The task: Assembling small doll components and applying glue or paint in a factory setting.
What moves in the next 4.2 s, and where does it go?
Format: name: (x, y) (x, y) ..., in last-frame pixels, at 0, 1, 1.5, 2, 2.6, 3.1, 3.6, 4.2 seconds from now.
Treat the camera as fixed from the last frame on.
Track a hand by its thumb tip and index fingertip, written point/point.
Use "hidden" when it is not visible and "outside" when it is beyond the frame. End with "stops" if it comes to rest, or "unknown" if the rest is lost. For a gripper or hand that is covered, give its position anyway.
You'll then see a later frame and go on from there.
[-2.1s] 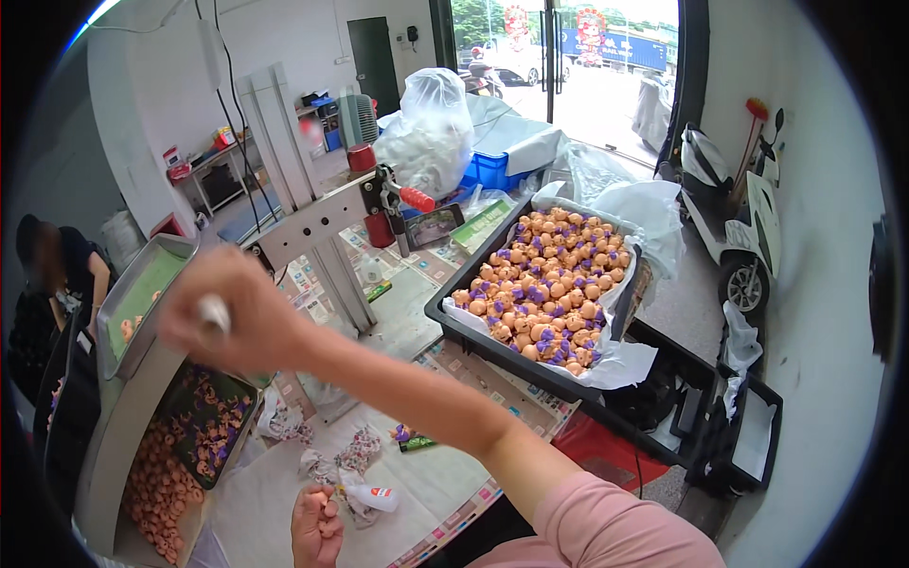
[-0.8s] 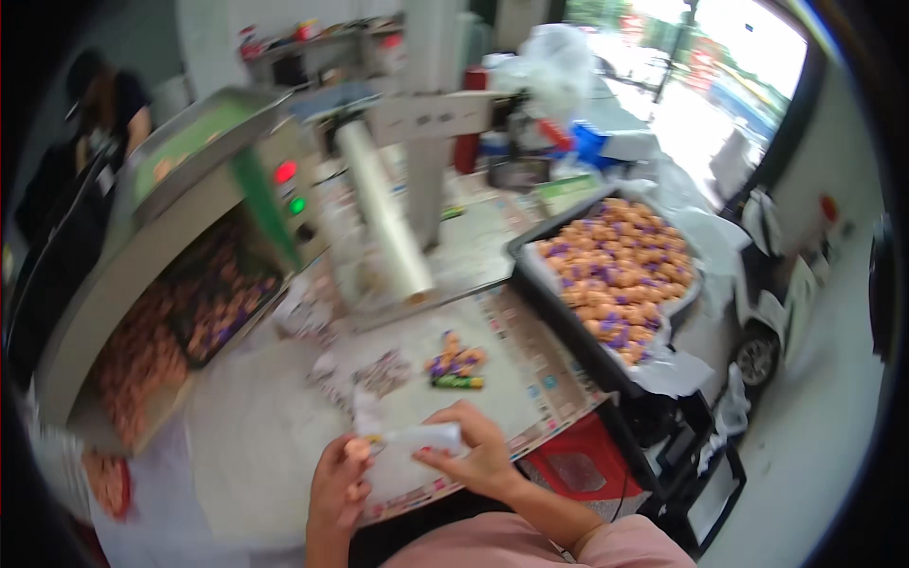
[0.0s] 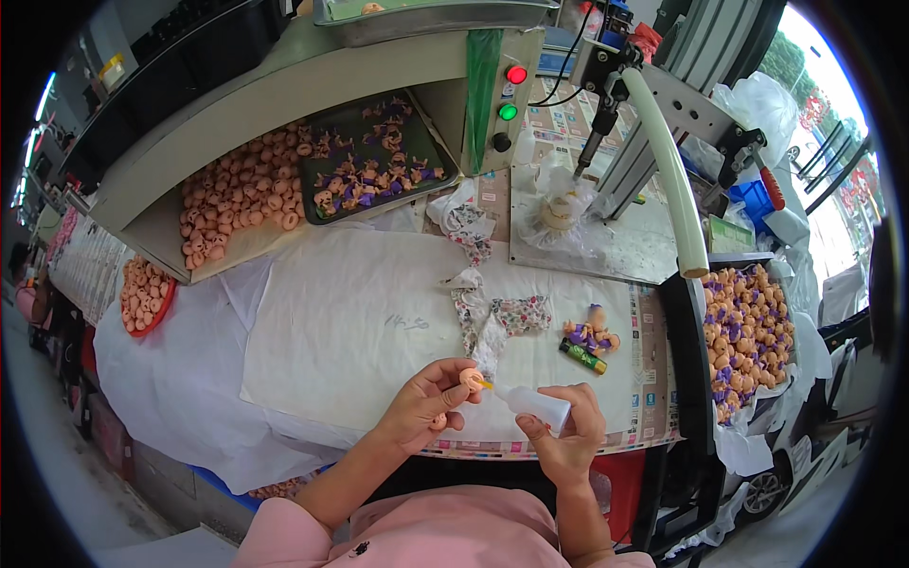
white glue bottle with yellow nozzle: (537, 408) (543, 422) (557, 405) (520, 367) (503, 366) stops
peach doll head: (472, 379) (477, 386) (485, 383) (481, 399) (485, 400) (481, 413) (505, 399) (492, 398)
peach doll head: (438, 422) (443, 426) (452, 424) hidden hidden hidden (465, 441) (451, 438)
purple and peach doll body: hidden hidden hidden hidden (618, 319) (624, 323) (541, 395) (527, 403)
left hand: (464, 387)/(471, 366) (471, 399)/(476, 372) (477, 398)/(480, 371) (477, 403)/(480, 397) (479, 406)/(484, 396) (478, 412)/(485, 399) (493, 406)/(503, 380) (481, 405)/(496, 384)
right hand: (514, 418)/(543, 394) (526, 431)/(554, 410) (544, 410)/(570, 395) (569, 369)/(588, 350) (608, 340)/(608, 333) (613, 344)/(616, 333) (543, 411)/(539, 381) (520, 408)/(518, 385)

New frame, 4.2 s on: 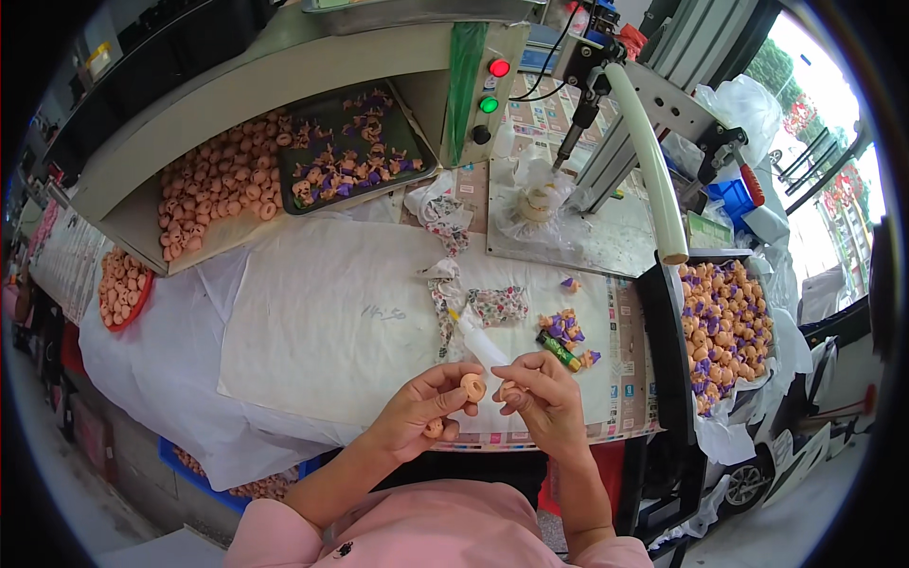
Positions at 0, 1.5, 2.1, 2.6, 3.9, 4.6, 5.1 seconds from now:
white press lever handle: (650, 159) outside (624, 28) (624, 28) (624, 28) (677, 156) (654, 161)
peach doll head: (473, 386) (472, 411) (444, 402) (387, 363) (554, 209) (546, 206) (540, 203)
peach doll head: (433, 427) hidden hidden hidden hidden hidden (443, 324)
purple and peach doll body: (508, 390) (485, 399) (451, 385) (381, 349) (560, 200) hidden hidden
assembled purple and peach doll: (537, 200) (537, 200) (542, 209) (729, 326) hidden hidden hidden
left hand: (462, 393)/(477, 372) (481, 405)/(484, 409) (449, 397)/(453, 408) (387, 357)/(396, 355) (560, 210)/(548, 199) (535, 222)/(530, 205) (437, 319)/(447, 303)
right hand: (502, 396)/(500, 373) (685, 72)/(696, 26) (567, 236)/(561, 220) (729, 334)/(731, 317) (692, 121)/(710, 95) (658, 232)/(688, 195) (507, 385)/(523, 354)

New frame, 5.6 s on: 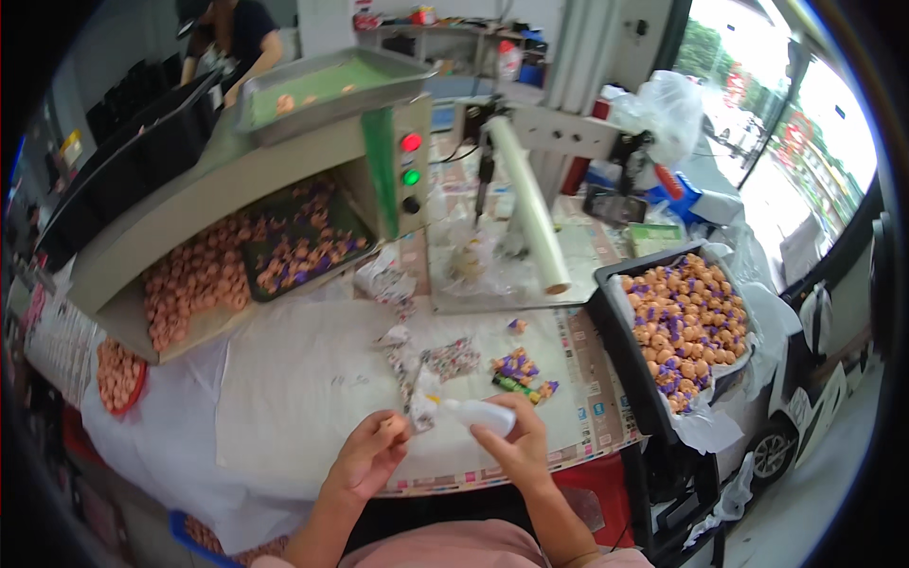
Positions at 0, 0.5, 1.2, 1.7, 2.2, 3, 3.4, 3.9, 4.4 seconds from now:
white glue bottle with yellow nozzle: (480, 416) (471, 438) (482, 437) (481, 441) (489, 436) (443, 401) stops
peach doll head: (393, 426) (407, 423) (407, 423) (411, 421) (413, 421) (413, 425) (411, 429) (421, 432) (427, 443)
purple and peach doll body: (517, 325) (517, 325) (517, 325) (517, 325) (517, 325) (517, 325) (506, 324) (452, 427) (453, 434)
left hand: (387, 425)/(393, 413) (391, 422)/(406, 411) (394, 422)/(405, 412) (403, 429)/(404, 411) (404, 427)/(407, 412) (398, 424)/(410, 415) (399, 430)/(408, 416) (413, 440)/(417, 421) (420, 447)/(423, 433)
right hand: (472, 430)/(482, 406) (445, 452)/(471, 426) (452, 443)/(474, 423) (452, 447)/(473, 428) (460, 441)/(480, 423) (490, 362)/(490, 341) (498, 336)/(492, 323) (440, 436)/(443, 421) (442, 443)/(444, 432)

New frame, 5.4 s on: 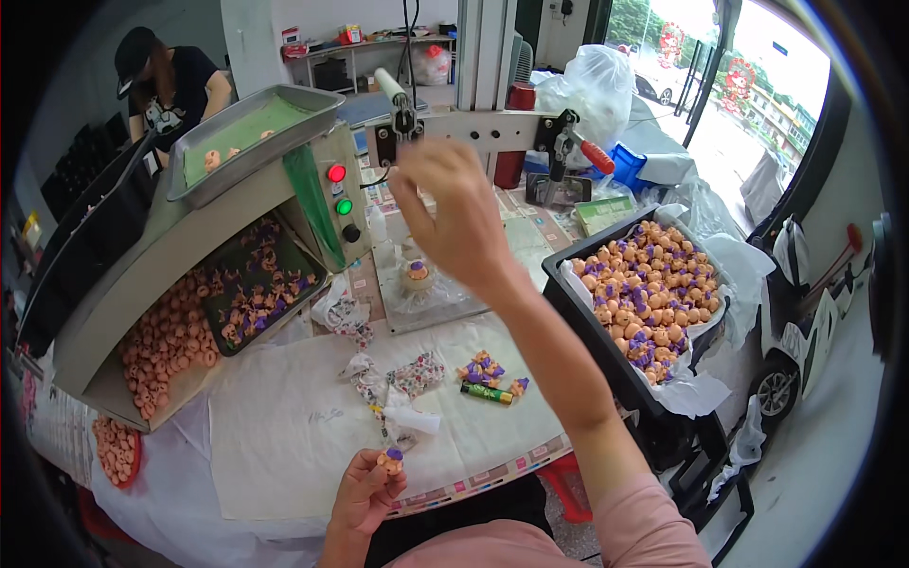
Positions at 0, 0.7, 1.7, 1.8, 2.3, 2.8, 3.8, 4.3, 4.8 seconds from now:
peach doll head: (416, 275) (441, 305) (634, 290) hidden hidden hidden hidden hidden hidden
peach doll head: (389, 464) (372, 462) (348, 423) (360, 390) (421, 267) stops
purple and peach doll body: (416, 266) (439, 294) hidden hidden hidden hidden hidden hidden hidden
purple and peach doll body: (393, 454) (378, 453) (349, 412) (359, 377) (417, 262) (422, 260) hidden hidden hidden
left hand: (379, 469)/(380, 458) (366, 463)/(365, 452) (344, 431)/(345, 411) (364, 395)/(362, 380) (424, 273)/(417, 263) (420, 276)/(414, 263) (259, 324)/(231, 297) (254, 310)/(229, 289) (268, 302)/(251, 295)
right hand: (390, 193)/(398, 168) (448, 288)/(440, 281) (634, 302)/(632, 289) (617, 306)/(616, 292) (500, 410)/(495, 400) (435, 191)/(441, 157) (477, 385)/(468, 371) (431, 445)/(420, 440) (437, 473)/(426, 466)

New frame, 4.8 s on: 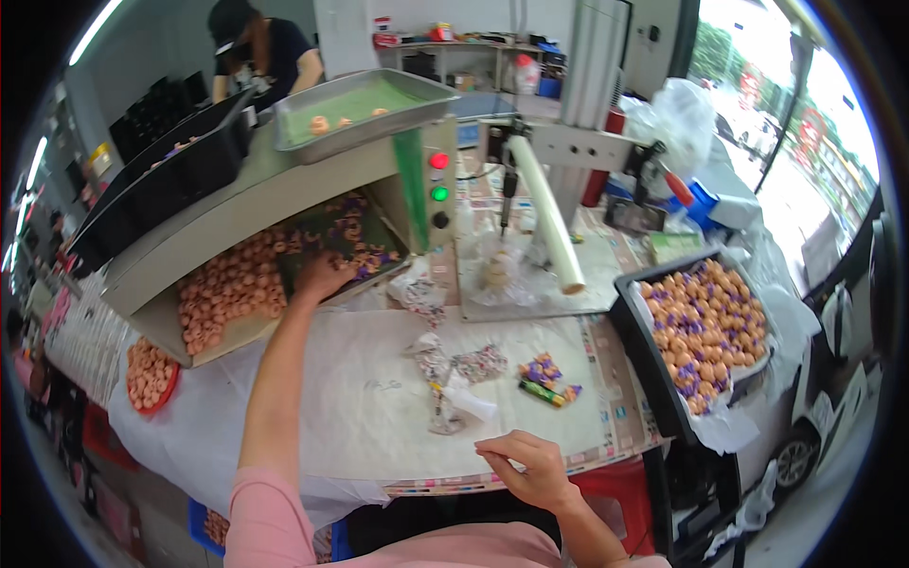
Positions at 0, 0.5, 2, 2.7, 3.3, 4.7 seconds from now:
handful of purple doll bodies: (338, 268) (338, 270) (490, 341) (520, 347) stops
handful of peach doll heads: hidden hidden hidden hidden (204, 287) (363, 392)
left hand: (353, 271)/(335, 262) (357, 278)/(345, 262) (507, 329)/(508, 325) (343, 302)/(337, 278) (213, 245)/(198, 232) (345, 380)/(347, 361)
right hand: (492, 453)/(484, 444) (495, 466)/(488, 457) (501, 461)/(495, 451) (468, 463)/(461, 454) (412, 463)/(407, 455) (434, 466)/(425, 457)

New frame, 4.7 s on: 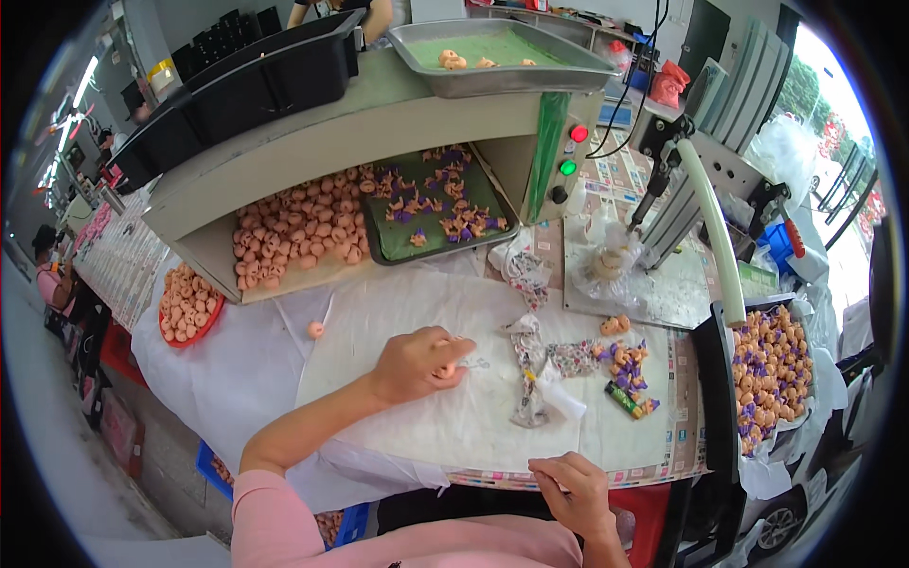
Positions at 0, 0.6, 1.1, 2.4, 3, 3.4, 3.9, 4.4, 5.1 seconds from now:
white glue bottle with yellow nozzle: (561, 398) (561, 398) (561, 393) (592, 461) (587, 462) (593, 468) (592, 470) (596, 466) (566, 410)
handful of peach doll heads: (445, 366) (468, 375) stops
peach doll head: hidden (437, 396) (437, 396) (522, 430) (532, 431) stops
left hand: (454, 363)/(466, 345) (389, 374)/(372, 335) (352, 388)/(354, 367) (514, 435)/(525, 411) (524, 435)/(534, 421) (529, 440)/(536, 421) (532, 443)/(536, 419) (532, 441)/(538, 421) (528, 439)/(539, 428)
right hand: (542, 475)/(537, 466) (589, 440)/(587, 430) (567, 415)/(574, 390) (567, 472)/(597, 446) (562, 471)/(593, 446) (571, 470)/(600, 449) (573, 470)/(600, 451) (577, 467)/(605, 448) (595, 412)/(610, 395)

